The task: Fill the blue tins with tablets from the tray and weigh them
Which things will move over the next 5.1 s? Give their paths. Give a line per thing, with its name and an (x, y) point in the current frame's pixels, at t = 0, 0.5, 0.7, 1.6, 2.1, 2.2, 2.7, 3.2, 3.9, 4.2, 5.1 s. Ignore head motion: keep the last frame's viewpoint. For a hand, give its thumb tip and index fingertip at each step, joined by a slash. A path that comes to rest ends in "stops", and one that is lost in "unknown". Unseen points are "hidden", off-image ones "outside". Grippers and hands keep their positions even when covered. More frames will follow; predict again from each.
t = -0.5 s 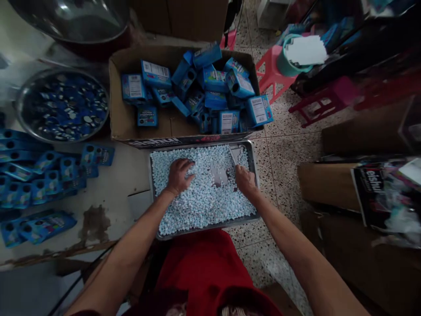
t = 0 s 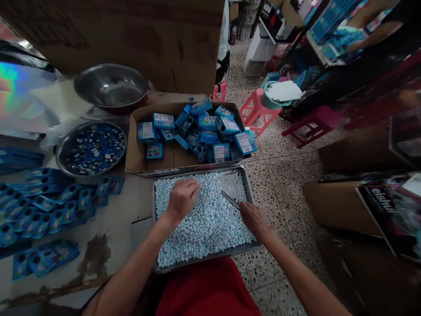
metal scoop: (231, 200) (249, 218) (221, 213) (201, 204) (209, 202) (233, 208) (197, 205) (186, 204) (210, 198) (192, 202) (234, 208)
blue tin: hidden hidden (197, 153) (180, 202) (182, 201) (178, 201) (169, 205) (176, 204) (168, 205) (166, 209) (175, 206)
left hand: (198, 187)/(202, 186) (205, 158)/(202, 149) (194, 156)/(191, 146) (180, 206)/(186, 198) (182, 207)/(183, 194) (180, 207)/(179, 196) (164, 212)/(170, 202) (172, 210)/(179, 200) (167, 212)/(170, 201) (163, 215)/(166, 205) (177, 212)/(177, 201)
right hand: (243, 209)/(241, 209) (265, 220)/(259, 223) (224, 214)/(222, 216) (216, 200)/(214, 202) (228, 201)/(225, 202) (249, 205)/(245, 206) (211, 202)/(209, 203) (203, 199)/(200, 201) (221, 197)/(219, 198) (209, 198)/(209, 198) (246, 203)/(243, 205)

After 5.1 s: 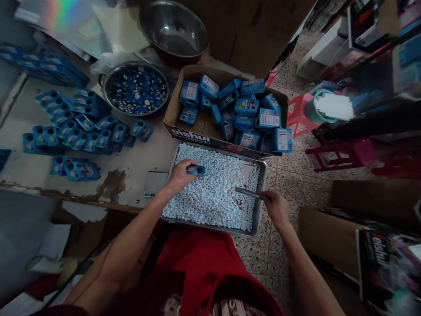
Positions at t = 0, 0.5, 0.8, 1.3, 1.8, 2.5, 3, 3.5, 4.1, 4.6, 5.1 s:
metal scoop: (248, 192) (212, 178) (214, 173) (213, 172) (228, 182) (206, 177) (247, 186) (253, 198) (215, 175) (214, 172) (215, 170)
blue tin: (195, 169) (184, 172) (194, 170) (196, 172) (185, 173) (190, 176) (135, 144) stops
blue tin: (188, 115) (188, 115) (188, 115) (188, 115) (188, 115) (188, 115) (188, 115) (181, 127) (169, 146) (189, 173) (190, 172)
left hand: (196, 175)/(198, 166) (180, 177)/(186, 169) (192, 175)/(197, 167) (193, 176)/(199, 169) (188, 178)/(188, 168) (190, 180)/(194, 172) (142, 148)/(133, 142) unknown
right hand: (260, 193)/(256, 195) (224, 180)/(221, 180) (229, 173)/(226, 173) (229, 170)/(224, 171) (237, 182)/(234, 183) (219, 178)/(215, 181) (261, 192)/(258, 193) (266, 206)/(261, 206) (217, 177)/(215, 177) (228, 176)/(226, 177) (233, 176)/(229, 176)

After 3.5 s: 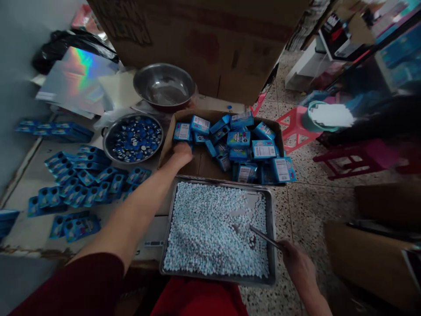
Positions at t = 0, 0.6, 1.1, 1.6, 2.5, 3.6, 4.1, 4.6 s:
metal scoop: (264, 237) (218, 212) (215, 217) (215, 216) (229, 213) (223, 239) (233, 220) hidden
blue tin: (178, 167) (167, 190) (191, 211) (192, 210) (190, 205) (212, 209) (191, 210) (192, 204)
right hand: (281, 247)/(275, 246) (221, 214)/(219, 214) (230, 222)/(229, 220) (235, 223)/(231, 222) (231, 230)/(227, 224) (231, 259)/(236, 255) (239, 240)/(237, 236) unknown

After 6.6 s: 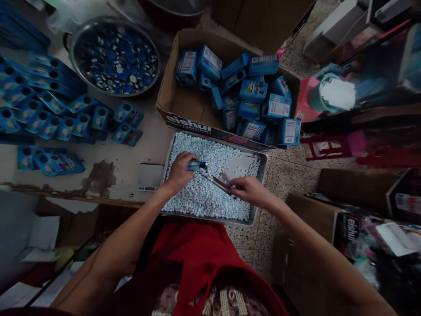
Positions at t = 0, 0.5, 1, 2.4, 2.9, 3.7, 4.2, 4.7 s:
metal scoop: (218, 182) (204, 176) (233, 188) (244, 167) (224, 166) (229, 180) (213, 174) (211, 175)
blue tin: (196, 165) (188, 165) (192, 165) hidden hidden (79, 148) stops
blue tin: (252, 131) (252, 131) (252, 131) (252, 131) (252, 131) (207, 143) (206, 150) (206, 158)
left hand: (189, 169)/(198, 163) (180, 170)/(188, 161) (190, 169)/(191, 161) unknown
right hand: (230, 191)/(227, 191) (216, 190)/(217, 190) (241, 200)/(240, 200) (250, 182)/(249, 180) (226, 177)/(224, 169) (241, 197)/(237, 196) (225, 191)/(225, 189) (216, 183)/(217, 184)

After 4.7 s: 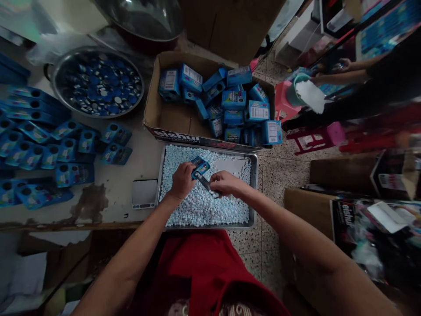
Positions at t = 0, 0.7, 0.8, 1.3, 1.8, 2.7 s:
metal scoop: (205, 183) (215, 183) (213, 180) (211, 179) (209, 181) (229, 177)
blue tin: (199, 167) (194, 171) (189, 169) (187, 165) (192, 169) (182, 175)
left hand: (193, 177)/(198, 167) (183, 170)/(200, 166) (180, 168)/(191, 165) (182, 167)/(187, 160) (183, 170)/(191, 164) (179, 180)/(179, 171)
right hand: (212, 190)/(212, 191) (221, 197)/(216, 191) (216, 192)/(211, 184) (227, 194)/(223, 195) (224, 193)/(218, 191) (233, 190)/(232, 189)

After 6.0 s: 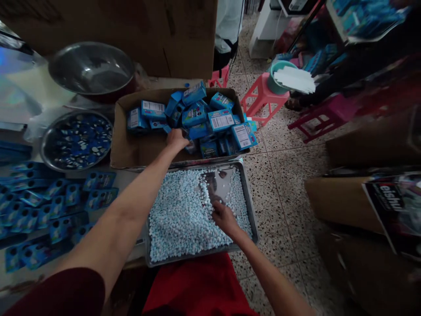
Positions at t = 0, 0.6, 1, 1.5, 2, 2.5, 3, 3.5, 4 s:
metal scoop: (207, 195) (180, 218) (183, 215) (187, 218) (198, 199) (189, 211) (179, 216) (204, 206) (197, 191)
blue tin: hidden (169, 190) (180, 192) (182, 194) (172, 195) (170, 186) (181, 188) (176, 187) (166, 203)
right hand: (215, 215)/(212, 213) (201, 240)/(199, 238) (193, 230)/(193, 227) (197, 233)/(199, 230) (209, 216)/(205, 211) (204, 223)/(200, 223) (187, 229)/(190, 225) (217, 218)/(217, 216) (207, 204)/(203, 198)

